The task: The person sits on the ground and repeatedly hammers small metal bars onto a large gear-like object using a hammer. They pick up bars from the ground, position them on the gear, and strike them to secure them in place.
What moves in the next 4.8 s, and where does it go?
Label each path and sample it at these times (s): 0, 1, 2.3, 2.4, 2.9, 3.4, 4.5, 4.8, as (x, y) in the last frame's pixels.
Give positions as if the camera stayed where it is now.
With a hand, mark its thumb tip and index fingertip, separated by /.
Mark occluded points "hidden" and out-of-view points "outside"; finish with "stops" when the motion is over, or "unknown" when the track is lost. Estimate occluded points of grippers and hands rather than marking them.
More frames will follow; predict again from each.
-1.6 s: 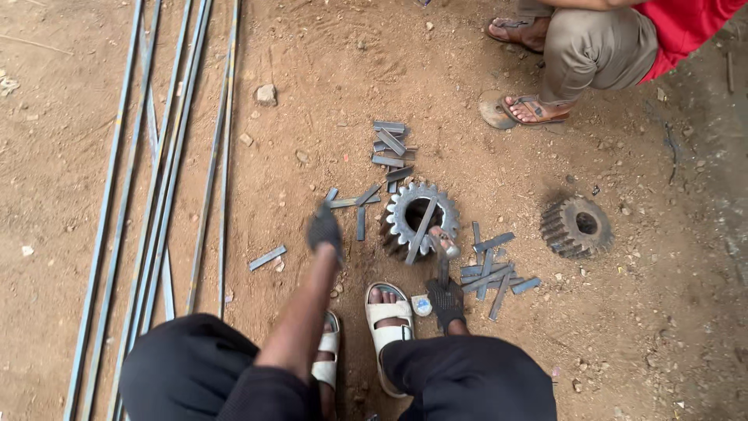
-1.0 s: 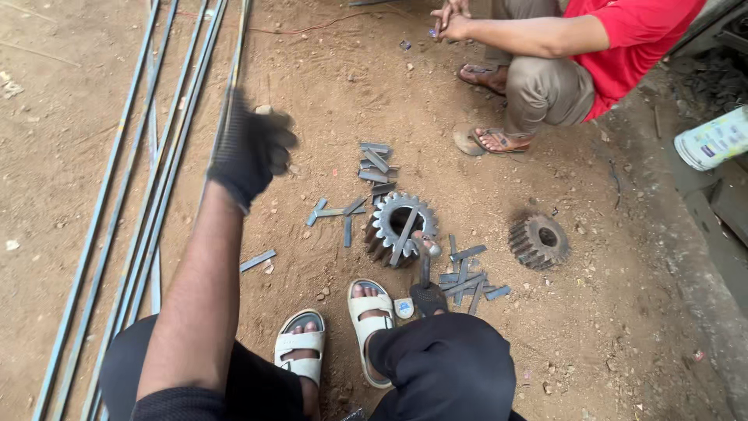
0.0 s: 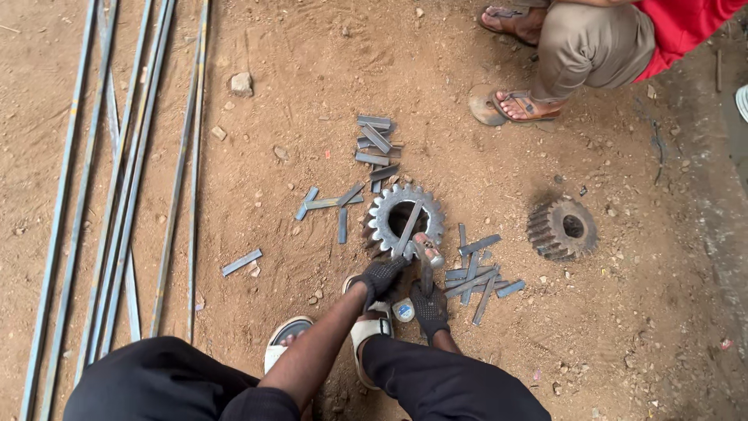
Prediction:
hammer with reddish head: (427, 258) (443, 248) (445, 283) (441, 283) (443, 283) (465, 248) (435, 265) (434, 264)
long grey flat metal bar: (408, 229) (415, 250) (424, 224) (420, 223) (417, 226) (421, 223) (405, 216) (398, 227)
left hand: (408, 257)/(408, 270) (406, 264)/(404, 273) (417, 232)/(436, 247) (417, 234)/(435, 249) (418, 251)/(417, 262) (414, 264)/(407, 269) (396, 248)/(397, 260) (381, 261)/(386, 270)
right hand: (414, 290)/(415, 291) (440, 286)/(449, 292) (429, 312)/(430, 319) (429, 313)/(431, 317) (429, 313)/(432, 319) (441, 281)/(446, 288) (431, 301)/(435, 308) (427, 302)/(434, 306)

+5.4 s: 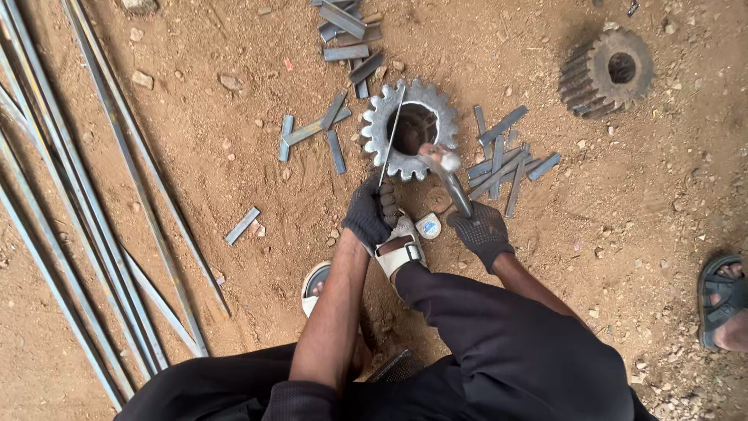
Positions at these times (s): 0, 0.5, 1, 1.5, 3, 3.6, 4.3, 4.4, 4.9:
hammer with reddish head: (446, 171) (439, 175) (447, 174) (473, 134) (438, 171) (436, 172) (441, 178) (441, 177) (438, 171)
long grey flat metal bar: (393, 131) (381, 126) (400, 141) (416, 123) (461, 135) stops
long flat metal bar with yellowish stain: (313, 127) (313, 127) (313, 127) (313, 127) (313, 127) (313, 127) (307, 135) (305, 135) (343, 102)
left hand: (379, 172)/(376, 190) (383, 160)/(395, 176) (403, 184)/(392, 191) (407, 175)/(401, 179) (310, 163)/(304, 171) (278, 155)/(273, 145) (281, 143)/(272, 141) (280, 143)/(270, 140) (321, 131)/(322, 141)
right hand: (446, 211)/(453, 214) (445, 222)/(457, 225) (447, 216)/(455, 222) (455, 185)/(460, 190) (432, 211)/(440, 216) stops

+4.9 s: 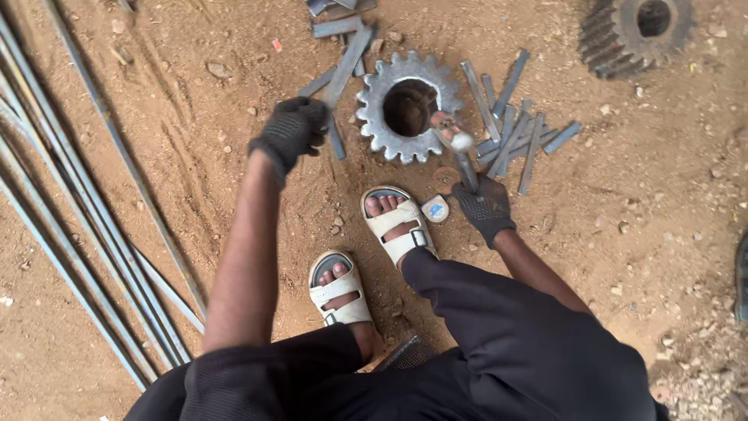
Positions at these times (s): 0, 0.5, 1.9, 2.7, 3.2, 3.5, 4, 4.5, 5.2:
hammer with reddish head: (456, 141) (459, 142) (455, 148) (456, 162) (451, 157) (459, 146) (439, 104) (456, 154) (460, 156)
long flat metal bar with yellowish stain: (345, 70) (416, 104) (416, 99) (427, 79) (419, 109) (415, 103) (413, 117) (398, 112) (394, 116)
left hand: (325, 105)/(329, 116) (401, 143)/(343, 129) (410, 149)/(401, 139) (441, 106)/(425, 106) (406, 165)/(402, 147) (412, 166)/(401, 140) (410, 173)/(405, 147) (408, 169)/(398, 146) (407, 168)/(395, 154)
right hand: (456, 187)/(463, 193) (454, 188)/(463, 192) (446, 196)/(450, 198) (441, 203)/(449, 199) (443, 204)/(451, 208) (441, 196)/(453, 197) (449, 157)/(452, 160) (454, 196)/(463, 197) (453, 199)/(465, 198)

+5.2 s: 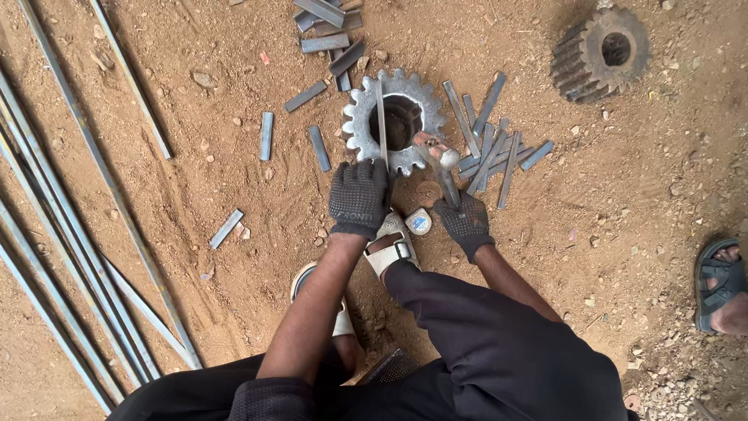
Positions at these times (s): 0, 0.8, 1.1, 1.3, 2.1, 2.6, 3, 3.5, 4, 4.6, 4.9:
hammer with reddish head: (441, 160) (440, 154) (436, 133) (423, 129) (443, 171) (438, 152) (440, 127) (447, 167) (448, 152) (423, 102) (436, 153)
long flat metal bar with yellowish stain: (381, 120) (390, 130) (388, 115) (388, 118) (383, 122) (376, 115) (380, 108) (398, 106) (397, 115) (396, 122) (393, 110)
left hand: (392, 172)/(380, 158) (393, 176)/(390, 178) (392, 164)/(391, 183) (388, 162)/(387, 184) (374, 154)/(379, 174) (376, 157)/(367, 185) (377, 148)/(370, 172) (401, 143)/(384, 140) (399, 176)/(390, 150) (395, 176)/(394, 155) (385, 162)/(382, 153)
right hand: (435, 202)/(446, 201) (437, 201)/(446, 200) (431, 195)/(439, 195) (441, 181)/(435, 179) (437, 216)/(448, 215) (439, 207)/(452, 205) (441, 182)/(453, 186) (447, 215)/(461, 216) (446, 208)/(459, 209) (433, 159)/(436, 163) (432, 202)/(437, 206)

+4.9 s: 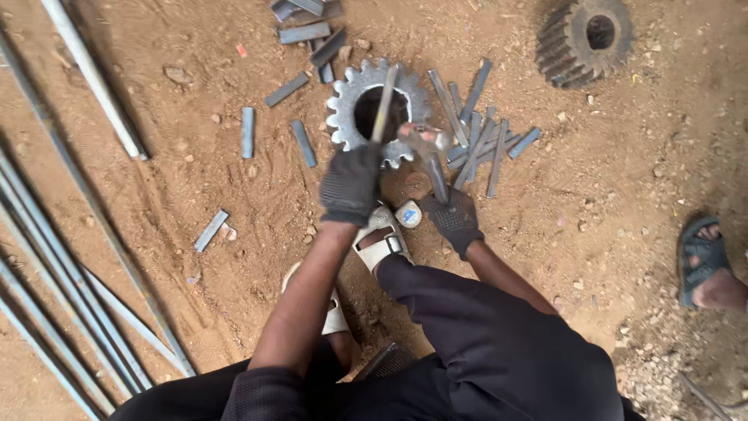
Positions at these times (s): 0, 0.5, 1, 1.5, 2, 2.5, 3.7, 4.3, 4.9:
hammer with reddish head: (428, 149) (434, 150) (432, 146) (438, 150) (435, 149) (444, 147) (435, 159) (429, 158) (454, 173)
long flat metal bar with yellowish stain: (385, 105) (453, 120) stops
short blue metal bar: (248, 132) (248, 132) (244, 130) (257, 128) (336, 110) (382, 139) (373, 125) (327, 131) (373, 143)
left hand: (378, 158)/(374, 149) (409, 131)/(403, 117) (255, 153)/(242, 158) (252, 137)/(248, 137) (356, 124)/(356, 110) (383, 143)/(382, 127) (380, 131)/(374, 130) (319, 123)/(334, 124) (369, 130)/(386, 136)
right hand: (424, 198)/(429, 202) (424, 197)/(428, 193) (426, 197)/(429, 199) (432, 200)/(435, 202) (432, 201)/(437, 202) (434, 211)/(440, 212) (435, 205)/(447, 209) (430, 206)/(443, 209) (439, 221)/(454, 215)

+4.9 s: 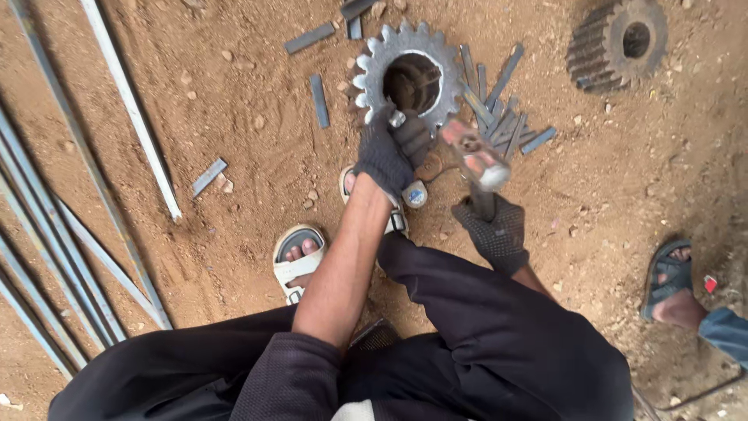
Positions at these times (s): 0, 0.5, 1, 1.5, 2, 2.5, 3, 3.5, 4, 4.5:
hammer with reddish head: (477, 161) (487, 134) (447, 149) (441, 142) (450, 151) (447, 148) (445, 156) (439, 157) (432, 127) (439, 126)
short blue metal bar: (396, 118) (400, 115) (363, 75) (320, 70) (313, 60) (322, 55) (313, 44) (484, 117) (542, 197) (542, 197)
short dark grey metal bar: (310, 37) (310, 37) (310, 37) (310, 37) (310, 37) (312, 31) (420, 50) (525, 67) (503, 148) (503, 148)
left hand: (394, 103)/(412, 113) (388, 102)/(402, 109) (374, 99)/(372, 127) (304, 85)/(302, 103) (322, 64)/(311, 66) (306, 52)/(300, 38) (311, 50)/(303, 41) (513, 74)/(492, 40) (162, 117)/(157, 124) (205, 173)/(184, 167)
right hand: (456, 210)/(468, 205) (454, 192)/(460, 191) (442, 197)/(455, 200) (431, 180)/(437, 188) (431, 186)/(435, 191) (425, 186)/(430, 192) (429, 189)/(431, 185) (417, 188)/(423, 187) (409, 172)/(411, 173) (409, 170)/(412, 171)

